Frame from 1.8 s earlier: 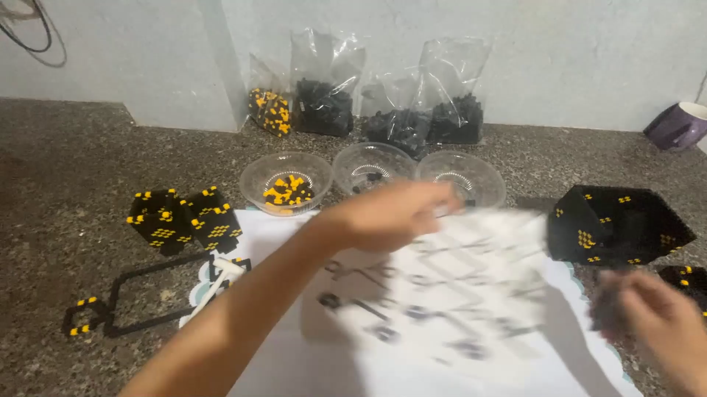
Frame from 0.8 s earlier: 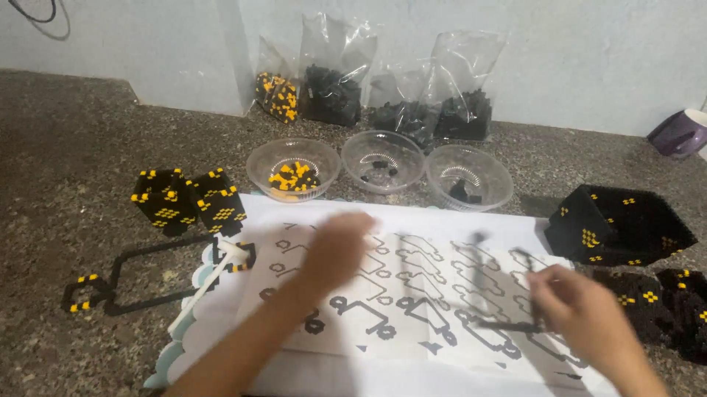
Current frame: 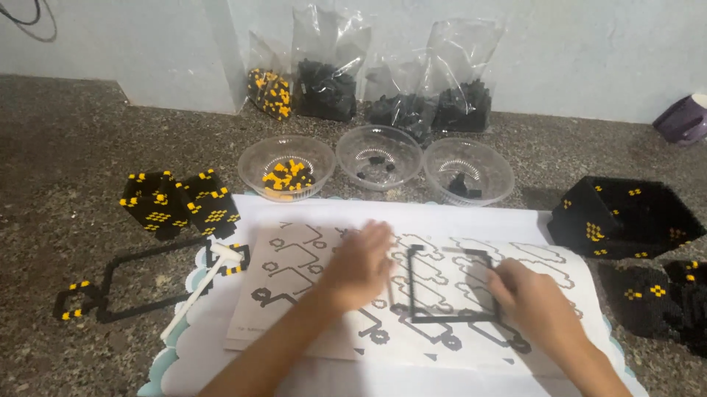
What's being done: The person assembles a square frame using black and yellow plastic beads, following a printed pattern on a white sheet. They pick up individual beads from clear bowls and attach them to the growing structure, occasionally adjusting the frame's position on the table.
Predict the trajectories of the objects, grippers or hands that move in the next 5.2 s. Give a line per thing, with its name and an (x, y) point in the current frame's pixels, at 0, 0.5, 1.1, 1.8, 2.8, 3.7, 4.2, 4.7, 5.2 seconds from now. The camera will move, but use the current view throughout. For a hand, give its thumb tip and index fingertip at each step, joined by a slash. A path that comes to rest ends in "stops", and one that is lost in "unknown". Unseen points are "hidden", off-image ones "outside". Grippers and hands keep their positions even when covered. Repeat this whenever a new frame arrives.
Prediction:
open square black bead frame: (453, 287) (403, 291) (404, 302) (395, 314) (382, 310) stops
left hand: (389, 256)/(389, 255) (327, 237)/(331, 214) (281, 341)/(277, 291) (344, 259)/(348, 252) (347, 284)/(347, 271) (343, 282)/(348, 269) (346, 283)/(348, 274) stops
right hand: (488, 275)/(504, 294) (445, 278)/(461, 304) (429, 278)/(430, 254) (433, 289)/(422, 267) (441, 288)/(424, 267) (445, 292)/(423, 276) (439, 293)/(425, 276) (436, 293)/(426, 278) (432, 284)/(424, 277)

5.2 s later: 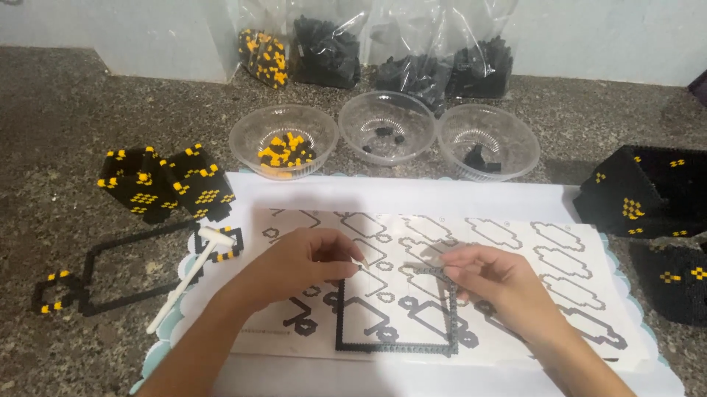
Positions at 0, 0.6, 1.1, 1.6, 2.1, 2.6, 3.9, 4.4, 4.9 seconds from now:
open square black bead frame: (397, 309) (399, 297) (406, 267) (415, 265) (418, 298) (413, 298) (382, 311) stops
small black bead piece: hidden hidden hidden hidden hidden (403, 251) (380, 268) (380, 271) (381, 275)
left hand: (353, 269)/(359, 264) (359, 251)/(367, 252) (359, 238)/(364, 234) (368, 241)/(369, 237) (378, 264)/(379, 259) (389, 251)/(388, 239) (374, 272)/(388, 259) (374, 285)/(394, 269) (378, 273)/(390, 255)
right hand: (449, 272)/(439, 264) (449, 266)/(439, 263) (514, 166)/(500, 167) (493, 147)/(489, 155) (460, 178)/(447, 178) (408, 258)/(407, 247) (414, 280)/(407, 273) (410, 277)/(415, 277) (411, 283)/(408, 281)

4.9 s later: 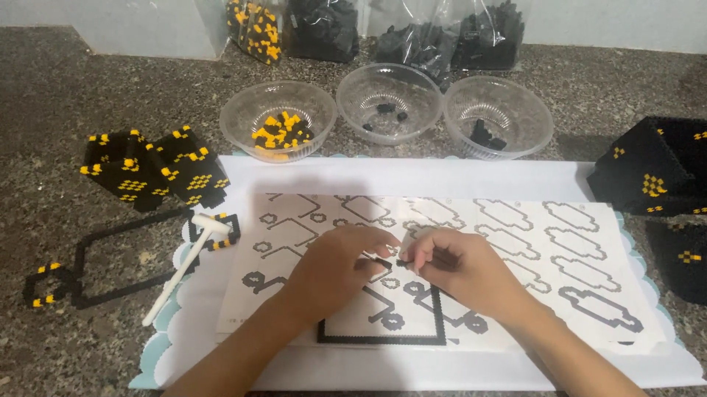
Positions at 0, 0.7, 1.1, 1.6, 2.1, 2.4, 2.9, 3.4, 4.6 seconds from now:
small black bead piece: (383, 262) (396, 261) (396, 260) (396, 261) (400, 261) hidden hidden hidden (389, 257)
left hand: (380, 260)/(392, 241) (386, 259)/(394, 240) (385, 259)/(393, 247) (384, 256)/(392, 250) (382, 258)/(391, 251) (384, 258)/(395, 249) (385, 257)/(392, 257) (390, 257)/(393, 266) (295, 211)/(289, 203)
right hand: (415, 270)/(412, 269) (411, 268)/(409, 264) (411, 270)/(407, 267) (409, 268)/(409, 269) (408, 269)/(407, 267) (409, 269)/(406, 267) (406, 270)/(402, 270) (408, 266)/(403, 265) (409, 267)/(408, 254)

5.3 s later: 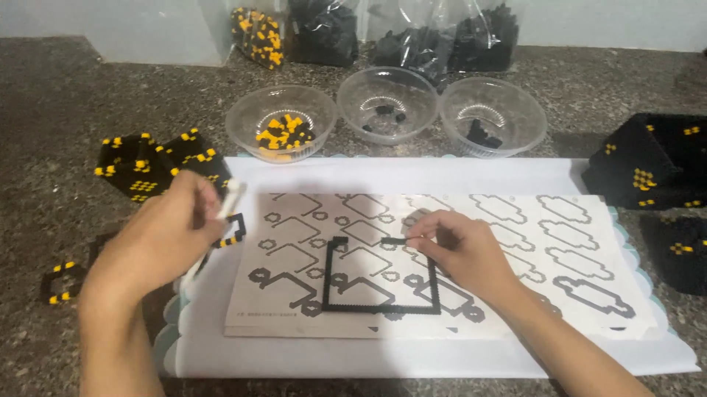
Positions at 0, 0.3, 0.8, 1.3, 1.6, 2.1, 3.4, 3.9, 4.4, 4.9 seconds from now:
small white mallet: (215, 232) (351, 237) (381, 230) (386, 237) (388, 236) (394, 226) (385, 217) (396, 227) (402, 230) (407, 253)
left hand: (217, 229)/(211, 211) (355, 240)/(381, 231) (363, 248)/(380, 223) (362, 261)/(389, 230) (363, 255)/(390, 225) (362, 249)/(391, 214) (360, 242)/(380, 207) (381, 240)/(396, 227) (381, 249)/(394, 225) (374, 272)/(405, 244)
right hand: (411, 244)/(409, 239) (411, 243)/(409, 239) (411, 243)/(411, 240) (412, 244)/(412, 242) (412, 244)/(410, 237) (414, 244)/(412, 239) (442, 247)/(428, 222) (430, 257)/(427, 246) (429, 271)/(424, 241) (427, 307)/(413, 205)

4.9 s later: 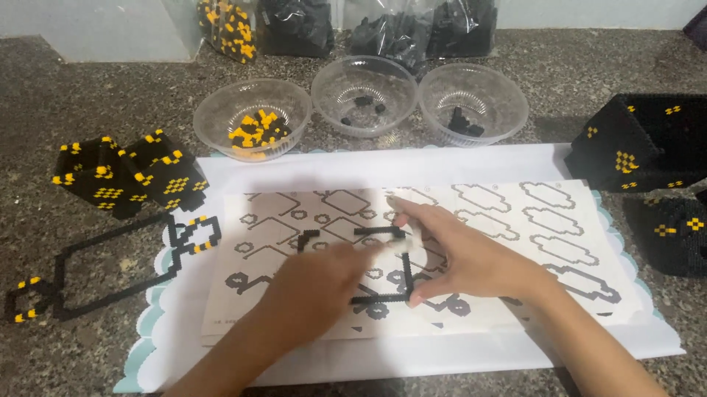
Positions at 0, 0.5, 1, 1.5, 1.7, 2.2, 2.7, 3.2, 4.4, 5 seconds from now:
open square black bead frame: (355, 266) (354, 263) (352, 268) (355, 269) (354, 269) (352, 271) (353, 272) (357, 269) (355, 273) (384, 272)
small white mallet: (387, 249) (389, 259) (385, 290) (344, 311) (327, 312) (253, 308) (283, 254) (309, 209) (358, 229) (292, 187)
small black bead piece: (362, 232) (363, 228) (361, 233) (366, 234) (364, 235) (361, 235) (364, 235) (367, 233) hidden (395, 235)
left hand: (354, 270)/(385, 240) (362, 271)/(389, 247) (367, 305)/(364, 297) (331, 346)/(333, 315) (324, 346)/(320, 314) (253, 350)/(249, 319) (272, 272)/(272, 276) (298, 238)/(301, 236) (344, 261)/(344, 242) (279, 195)/(284, 187)
right hand: (409, 304)/(392, 199) (404, 299)/(389, 202) (405, 304)/(385, 212) (408, 305)/(388, 217) (407, 305)/(388, 218) (404, 303)/(385, 216) (407, 307)/(387, 219) (408, 304)/(390, 216) (408, 304)/(393, 206) (408, 258)/(401, 206)

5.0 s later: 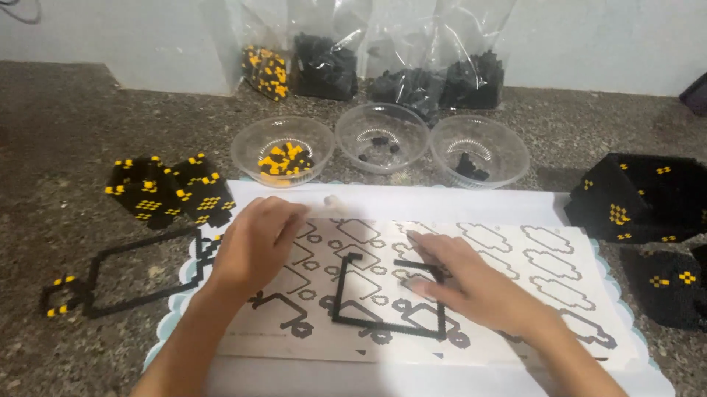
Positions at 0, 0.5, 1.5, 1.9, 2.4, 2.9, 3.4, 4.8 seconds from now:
open square black bead frame: (390, 296) (386, 287) (382, 263) stops
small black bead piece: (402, 262) (394, 250) (382, 229) stops
left hand: (300, 219)/(305, 212) (342, 252)/(341, 231) (335, 243)/(336, 231) (333, 251)/(337, 231) stops
right hand: (413, 286)/(409, 238) (420, 264)/(410, 233) (437, 236)/(422, 235) (438, 233)/(422, 233) (437, 235)/(423, 237) (437, 234)/(423, 236) (436, 233)/(423, 232) (443, 235)/(424, 232)

